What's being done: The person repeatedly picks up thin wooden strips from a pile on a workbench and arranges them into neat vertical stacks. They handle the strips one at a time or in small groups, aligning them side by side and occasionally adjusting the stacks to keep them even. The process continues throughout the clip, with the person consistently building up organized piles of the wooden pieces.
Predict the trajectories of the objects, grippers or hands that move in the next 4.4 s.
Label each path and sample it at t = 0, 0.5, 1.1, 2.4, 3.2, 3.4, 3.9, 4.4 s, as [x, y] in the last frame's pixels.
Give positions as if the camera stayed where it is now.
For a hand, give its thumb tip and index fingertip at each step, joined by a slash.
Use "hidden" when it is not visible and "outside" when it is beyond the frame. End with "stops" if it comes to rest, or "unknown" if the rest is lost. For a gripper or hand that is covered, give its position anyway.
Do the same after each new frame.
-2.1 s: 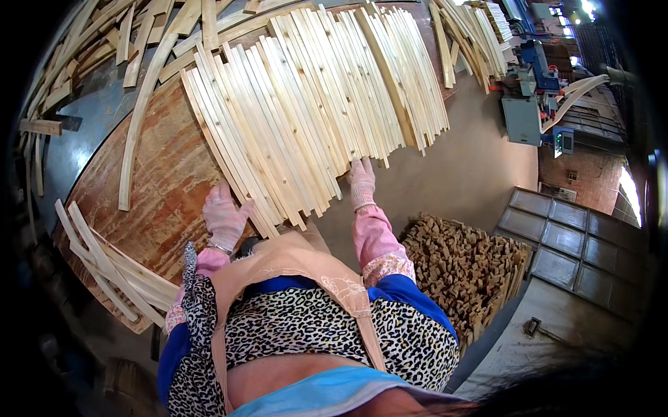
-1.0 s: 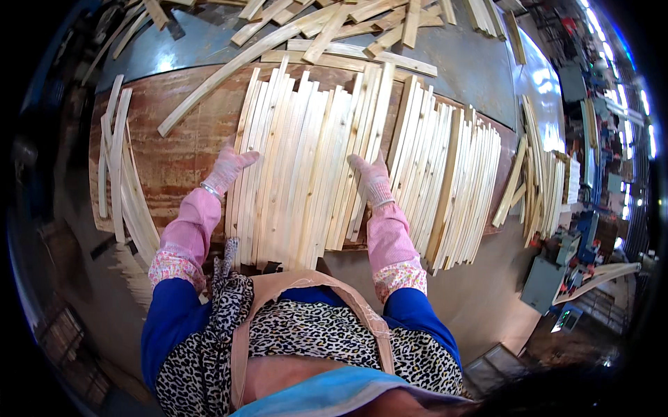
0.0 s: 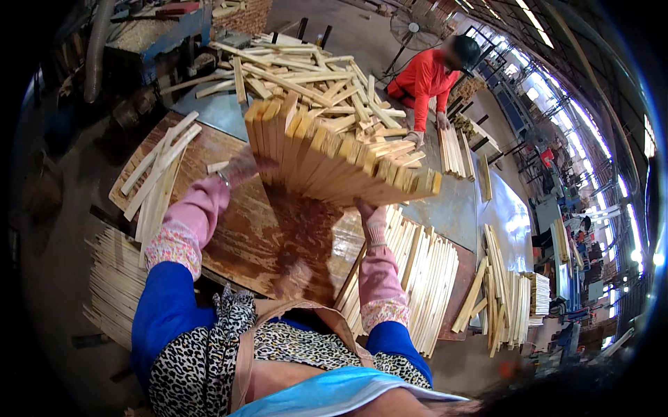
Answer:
bundle of wooden strips: [329, 162] [285, 254] [287, 265] [296, 245] [313, 257] [307, 254] stops
thin wooden strip: hidden [357, 286] [334, 285] [328, 235] [372, 241] [372, 241] hidden hidden
small batch of wooden strips: [395, 255] [395, 255] [395, 255] [395, 255] [380, 274] [381, 276] [385, 277] [393, 265]
left hand: [276, 165]/[278, 151] [231, 229]/[233, 218] [250, 249]/[244, 231] [264, 233]/[265, 219] [272, 241]/[266, 221] [269, 238]/[262, 218] [276, 231]/[269, 215] [274, 231]/[270, 215]
right hand: [354, 199]/[366, 189] [334, 275]/[339, 266] [341, 274]/[344, 267] [327, 228]/[325, 232] [395, 256]/[407, 254] [403, 263]/[412, 261] [403, 269]/[414, 263] [391, 291]/[394, 290]

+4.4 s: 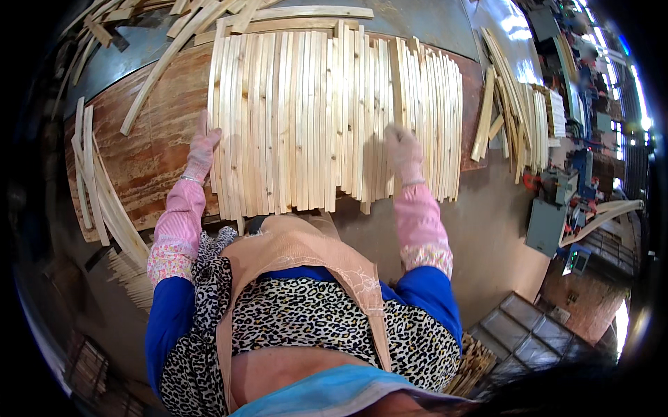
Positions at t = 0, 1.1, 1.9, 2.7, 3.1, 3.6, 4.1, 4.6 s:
bundle of wooden strips: [273, 123] [256, 115] [287, 116] [305, 118] stops
flat wooden strip: outside outside outside outside outside [206, 45] [218, 107] [370, 80]
long curved wooden strip: [165, 63] [165, 63] [165, 63] [165, 63] [165, 63] [165, 63] [170, 60] [185, 110]
left hand: [218, 130]/[208, 113] [201, 127]/[194, 113] [240, 135]/[222, 118] [219, 60]/[206, 48] [254, 20]/[249, 9] [176, 98]/[197, 90] [145, 110]/[138, 96] [187, 145]/[187, 137]
right hand: [385, 134]/[390, 129] [293, 173]/[326, 157] [335, 167]/[359, 156] [347, 176]/[371, 165] [239, 194]/[243, 173] [229, 164]/[235, 146] [209, 121]/[210, 117] [359, 124]/[373, 118]

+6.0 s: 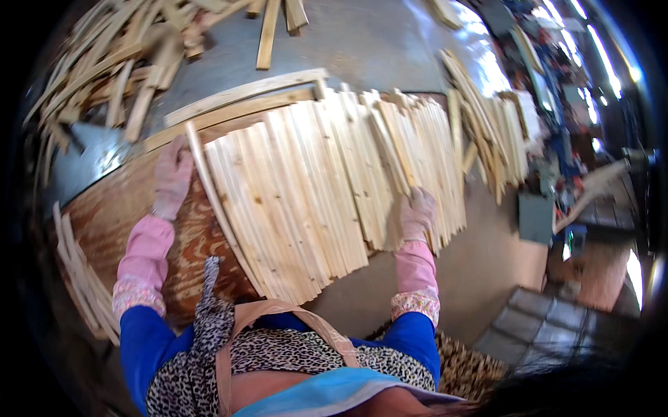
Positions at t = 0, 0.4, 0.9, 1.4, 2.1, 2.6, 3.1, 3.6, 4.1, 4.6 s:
long curved wooden strip: [395, 151] [371, 148] [385, 153] [392, 147] hidden hidden hidden hidden hidden hidden
pale wooden strip: [245, 92] [245, 92] [248, 90] [249, 87] [253, 42] [242, 163] [223, 202] [234, 196] [231, 216] [240, 209]
tan wooden strip: [230, 113] [230, 113] [243, 108] [242, 102] [244, 64] [297, 202] [317, 206] [331, 201] [301, 191] [395, 150]
pale wooden slat: [219, 208] [219, 208] [219, 208] [219, 208] [219, 208] [219, 208] [219, 208] [239, 191] [240, 201] hidden
left hand: [194, 153]/[188, 136] [336, 234]/[331, 193] [242, 113]/[232, 89] [229, 106]/[224, 78] [198, 96]/[201, 52] [241, 167]/[245, 174] [228, 215]/[215, 212] [240, 205]/[246, 207] [239, 235]/[221, 220] [241, 230]/[228, 215]
right hand: [408, 196]/[418, 185] [360, 176]/[385, 160] [399, 200]/[406, 187] [402, 196]/[412, 181] [398, 187]/[419, 172] [300, 206]/[286, 203] [327, 209]/[309, 206] [318, 223]/[321, 197] [318, 206]/[313, 182] [399, 186]/[412, 171]

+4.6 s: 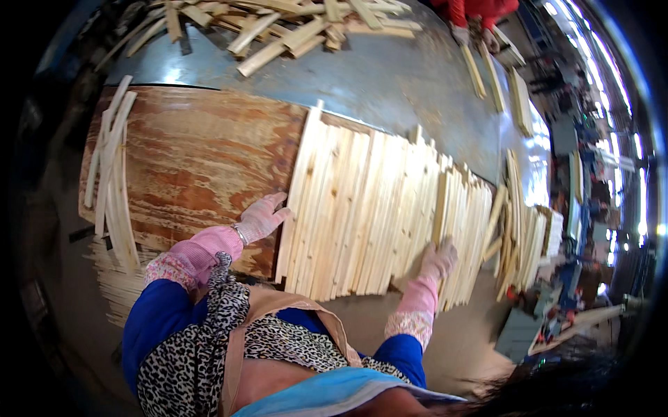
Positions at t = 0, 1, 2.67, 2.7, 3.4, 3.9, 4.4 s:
narrow wooden strip: [280, 48] [267, 129] [395, 171] [407, 177] hidden hidden hidden
yellowish wooden strip: hidden hidden [238, 34] [240, 37] [254, 167] [441, 211] [436, 194]
curved wooden strip: hidden [256, 24] [268, 23] [271, 26] [220, 95] [234, 100] [261, 121]
left hand: [288, 211]/[281, 193] [253, 125]/[249, 132] [237, 63]/[232, 53] [233, 71]/[228, 60] [187, 171]/[194, 155] [199, 154]/[192, 134] [212, 168]/[213, 145]
right hand: [433, 244]/[448, 237] [260, 144]/[273, 133] [377, 225]/[385, 227] [388, 230]/[396, 233] [329, 176]/[342, 149] [428, 244]/[437, 242] [417, 213]/[439, 204]

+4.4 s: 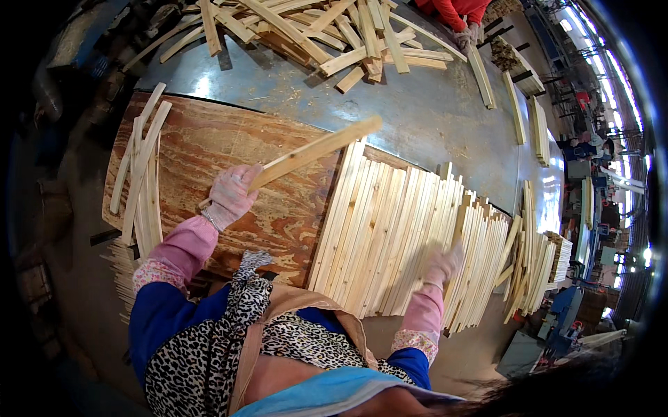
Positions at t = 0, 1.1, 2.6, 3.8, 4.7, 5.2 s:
curved wooden strip: [311, 152] [413, 184] [162, 323] hidden hidden hidden
long wooden slat: hidden hidden hidden [279, 17] [223, 26] [218, 34]
reddish wooden strip: hidden hidden hidden [211, 19] [190, 30] [197, 15]
left hand: [256, 191]/[258, 169] [286, 202]/[291, 183] [169, 313]/[173, 318] [228, 42]/[204, 45] [187, 60]/[179, 51] [199, 31]/[190, 26]
right hand: [441, 243]/[461, 236] [411, 190]/[408, 187] [210, 251]/[203, 241] [308, 55]/[321, 31] [252, 47]/[250, 25] [251, 58]/[247, 35]

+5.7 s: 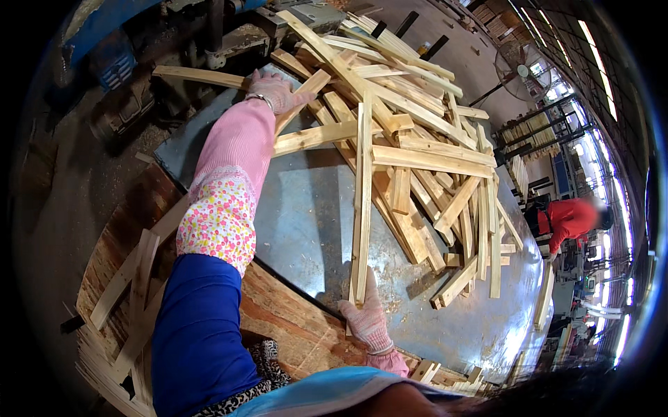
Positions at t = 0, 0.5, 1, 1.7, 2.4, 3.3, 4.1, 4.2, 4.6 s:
long wooden slat: [362, 198] [363, 197] [377, 272] [371, 344] [377, 397] [378, 409] [378, 409] hidden hidden
reddish wooden strip: [301, 99] [309, 172] [362, 228] [364, 309] [322, 380] [315, 377] [362, 402] [365, 408] [371, 402]
knotty wooden strip: [329, 133] [351, 175] [358, 290] [364, 364] outside outside outside outside outside
light wooden slat: hidden hidden hidden [363, 256] [316, 360] [316, 368] [360, 397] [357, 406] [361, 402]
left hand: [312, 96]/[285, 86] [331, 155]/[307, 153] [355, 315]/[351, 299] [338, 334]/[332, 310] [301, 416]/[303, 407] outside/[272, 402] outside/[335, 415] outside/[334, 416] [337, 342]/[334, 317]
right hand: [341, 299]/[368, 262] [338, 299]/[365, 266] [335, 366]/[369, 333] [323, 384]/[337, 362] outside outside/[315, 416] outside outside outside

